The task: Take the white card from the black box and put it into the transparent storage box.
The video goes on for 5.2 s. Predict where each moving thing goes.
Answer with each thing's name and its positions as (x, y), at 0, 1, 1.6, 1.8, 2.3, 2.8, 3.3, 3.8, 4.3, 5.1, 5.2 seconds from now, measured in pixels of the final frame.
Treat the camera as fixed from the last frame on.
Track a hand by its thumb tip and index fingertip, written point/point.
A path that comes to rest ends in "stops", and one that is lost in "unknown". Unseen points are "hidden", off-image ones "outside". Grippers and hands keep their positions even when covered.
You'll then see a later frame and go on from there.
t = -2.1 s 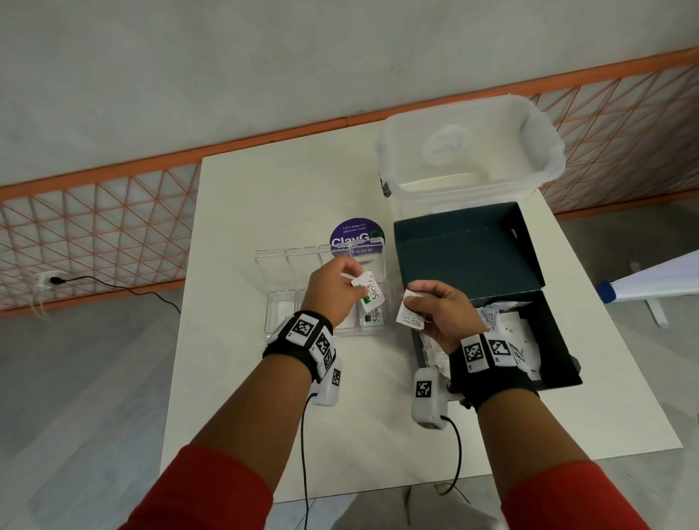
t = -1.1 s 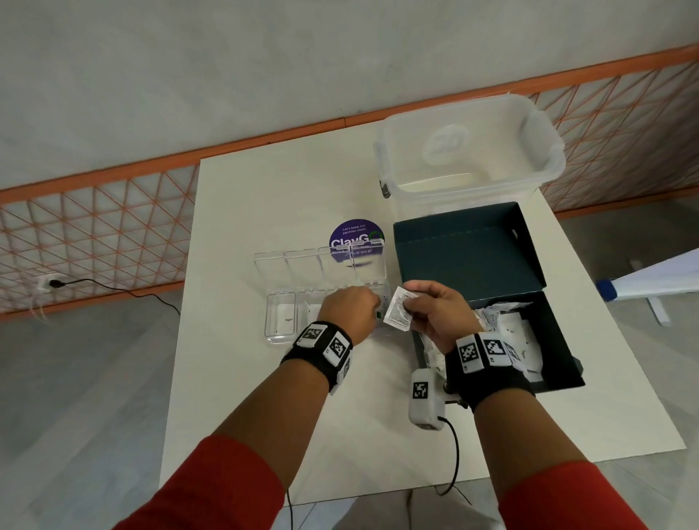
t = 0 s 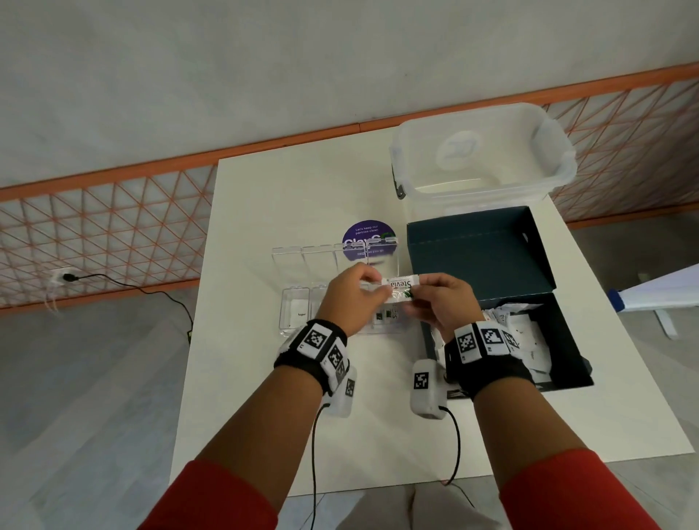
white and green Stevia packet: (400, 288) (392, 306) (385, 309) stops
bunch of white cards: hidden hidden hidden hidden hidden hidden (516, 307) (380, 300) (371, 298) (358, 297) (368, 296)
left hand: (388, 288)/(383, 280) (388, 311)/(383, 311) (385, 299)/(382, 292) (379, 288)/(380, 280) (449, 386)/(436, 327) (450, 389)/(438, 330) (471, 353)/(448, 299) (357, 261)/(376, 263) (338, 268)/(352, 264) (333, 289)/(337, 275) (323, 283)/(329, 276)
right hand: (412, 293)/(411, 286) (425, 295)/(426, 289) (438, 293)/(438, 287) (474, 290)/(471, 294) (487, 321)/(506, 325) (449, 320)/(466, 321) (501, 310)/(507, 306) (362, 282)/(354, 287) (341, 281)/(333, 260) (359, 296)/(356, 278) (364, 293)/(361, 277)

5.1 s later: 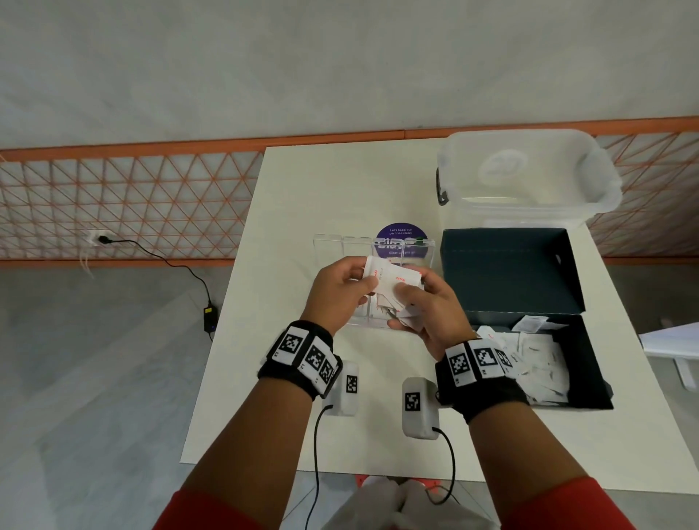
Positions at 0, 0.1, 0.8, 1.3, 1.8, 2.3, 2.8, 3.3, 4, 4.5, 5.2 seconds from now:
bunch of white cards: (395, 288) (404, 290) (431, 284) (431, 287) (417, 290) (410, 293) (425, 292) (432, 291) (413, 295) (416, 303) (426, 307)
white card with red print: (375, 270) (372, 272) (377, 294) hidden hidden hidden (387, 303) hidden hidden hidden hidden
white card with red print: hidden (405, 280) (434, 274) (434, 276) (418, 277) (403, 280) (384, 267) (383, 307) (384, 306) (384, 305) hidden
white card with red print: hidden hidden hidden hidden hidden hidden (424, 281) (431, 277) (411, 283) (395, 272) (388, 305)
left hand: (373, 277)/(379, 264) (364, 271)/(372, 265) (366, 283)/(376, 275) (377, 295)/(382, 292) (412, 272)/(405, 262) (386, 272)/(393, 267) (371, 252)/(383, 251) (383, 294)/(386, 295) (401, 279)/(397, 268) (381, 262)/(387, 258) (382, 288)/(389, 288)
right hand: (396, 288)/(395, 271) (401, 286)/(400, 271) (428, 277)/(430, 266) (430, 281)/(431, 269) (412, 286)/(413, 276) (408, 296)/(409, 281) (425, 295)/(425, 283) (433, 291)/(431, 278) (412, 297)/(411, 284) (413, 301)/(412, 289) (426, 301)/(424, 291)

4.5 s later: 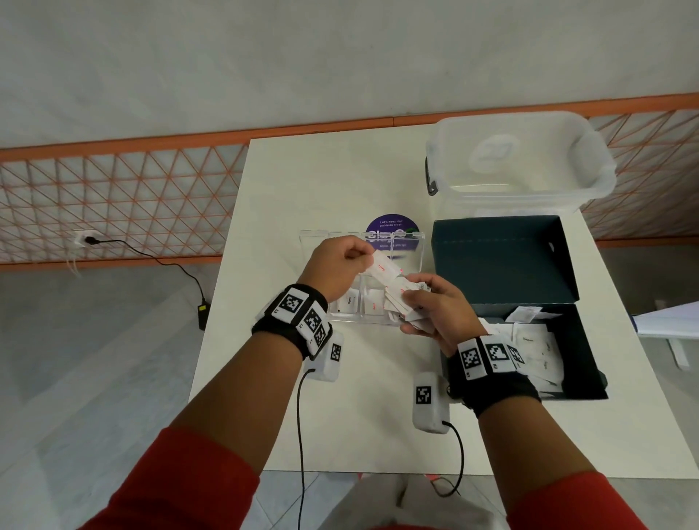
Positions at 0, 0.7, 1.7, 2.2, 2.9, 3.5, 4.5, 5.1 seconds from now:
white card with red print: (382, 268) (378, 300) (369, 305) (369, 305) hidden hidden hidden hidden
white card with red print: hidden hidden hidden hidden (378, 284) (371, 304) stops
white card with red print: hidden hidden hidden hidden hidden hidden (394, 290) (369, 278)
left hand: (369, 258)/(374, 254) (372, 283)/(380, 283) (335, 320)/(315, 322) (334, 321)/(317, 316) (369, 276)/(370, 272) (367, 285)/(372, 286) (384, 289)/(382, 284) (359, 271)/(363, 266)
right hand: (403, 296)/(401, 285) (417, 296)/(414, 285) (401, 297)/(401, 286) (395, 299)/(396, 288) (381, 305)/(387, 285) (407, 299)/(414, 281) (392, 309)/(397, 288) (404, 311)/(405, 288)

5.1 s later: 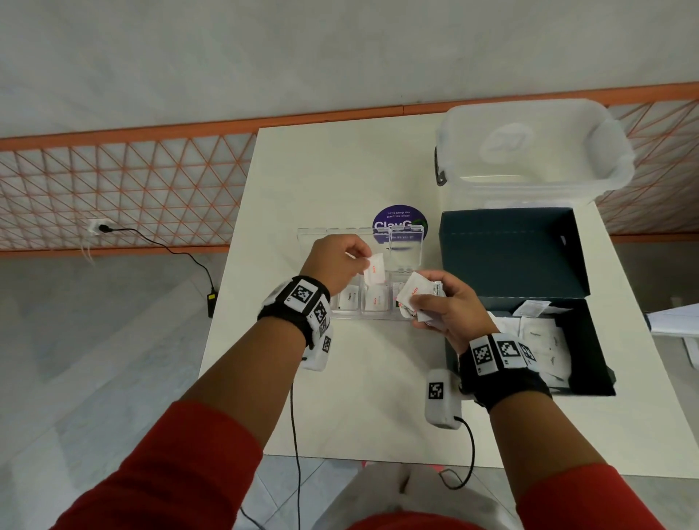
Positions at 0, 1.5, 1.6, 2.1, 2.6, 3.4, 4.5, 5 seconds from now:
white card with red print: (375, 269) (371, 303) (371, 303) hidden hidden hidden hidden hidden
white card with red print: (414, 290) (383, 287) (379, 283) (375, 294) (375, 298) hidden hidden hidden
white card with red print: hidden hidden hidden hidden hidden (396, 297) (375, 297) (376, 297)
left hand: (364, 261)/(369, 256) (377, 273)/(384, 273) (373, 267)/(380, 267) (369, 275)/(375, 275) (397, 273)/(387, 281) (401, 293)/(411, 271) (373, 283)/(375, 282) (371, 269)/(381, 270)
right hand: (409, 302)/(411, 280) (392, 305)/(399, 286) (396, 304)/(402, 285) (402, 301)/(408, 284) (398, 300)/(404, 284) (403, 283)/(405, 280) (422, 283)/(422, 277) (411, 286)/(411, 281)

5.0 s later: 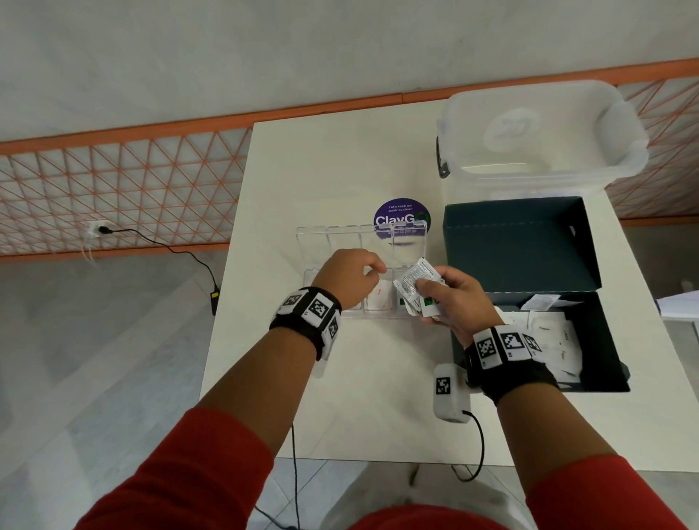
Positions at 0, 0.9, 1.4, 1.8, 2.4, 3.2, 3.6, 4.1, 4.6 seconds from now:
bunch of white cards: (419, 287) (434, 302) (452, 305) (453, 298) (447, 297) (439, 300) (458, 299) (463, 301) (452, 298)
white and green Stevia packet: hidden (396, 288) (403, 263) (414, 277) hidden hidden (411, 301) hidden hidden
white and green Stevia packet: hidden hidden hidden hidden hidden (414, 280) (404, 280) (414, 292) (412, 294)
left hand: (374, 268)/(384, 269) (398, 276)/(412, 283) (395, 256)/(406, 249) (408, 276)/(416, 268) (412, 287)/(412, 285) (420, 289)/(425, 268) (400, 262)/(403, 255) (414, 280)/(413, 278) (419, 258)/(411, 261)
right hand: (416, 284)/(415, 279) (420, 287)/(418, 280) (444, 294)/(445, 291) (445, 286)/(446, 282) (437, 286)/(438, 281) (435, 295)/(433, 279) (456, 294)/(454, 281) (461, 294)/(460, 281) (448, 292)/(447, 279)

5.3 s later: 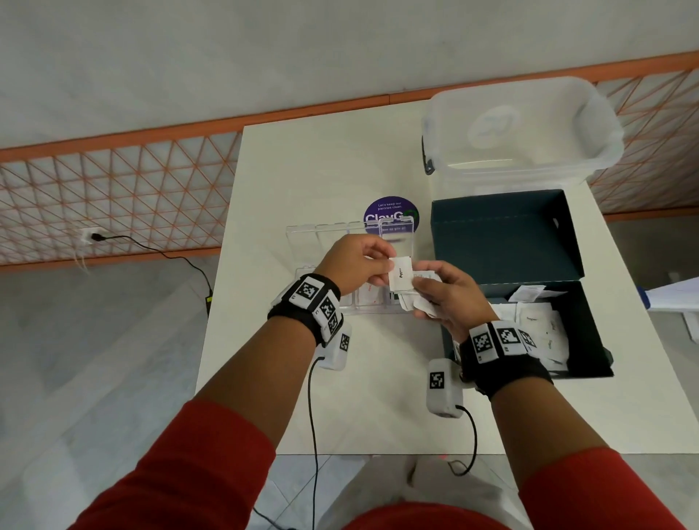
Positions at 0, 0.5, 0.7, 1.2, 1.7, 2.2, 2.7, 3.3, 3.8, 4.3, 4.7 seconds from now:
bunch of white cards: (422, 293) (398, 288) (394, 290) (393, 286) (394, 290) (416, 290) (446, 287) (445, 286) (432, 293) (417, 296) (403, 285)
white card with black print: (401, 273) (338, 267) (336, 286) (339, 294) (339, 294) (339, 294) hidden hidden hidden hidden hidden
white and green Stevia packet: hidden (391, 279) (387, 279) (386, 277) (371, 268) (377, 271) (397, 274) (405, 284) (397, 284) hidden hidden
left hand: (388, 265)/(394, 258) (329, 256)/(332, 252) (330, 271)/(335, 268) (338, 266)/(339, 267) (368, 275)/(368, 265) (359, 255)/(382, 257) (389, 262)/(397, 258) (400, 286)/(397, 285) (390, 270)/(398, 269) (403, 288)/(403, 274) (380, 271)/(386, 264)
right hand: (413, 280)/(411, 271) (392, 278)/(391, 268) (386, 279)/(385, 269) (386, 277)/(385, 267) (384, 283)/(386, 270) (409, 281)/(410, 269) (440, 280)/(443, 266) (441, 277)/(443, 265) (440, 288)/(428, 271) (421, 295)/(412, 269) (410, 289)/(404, 266)

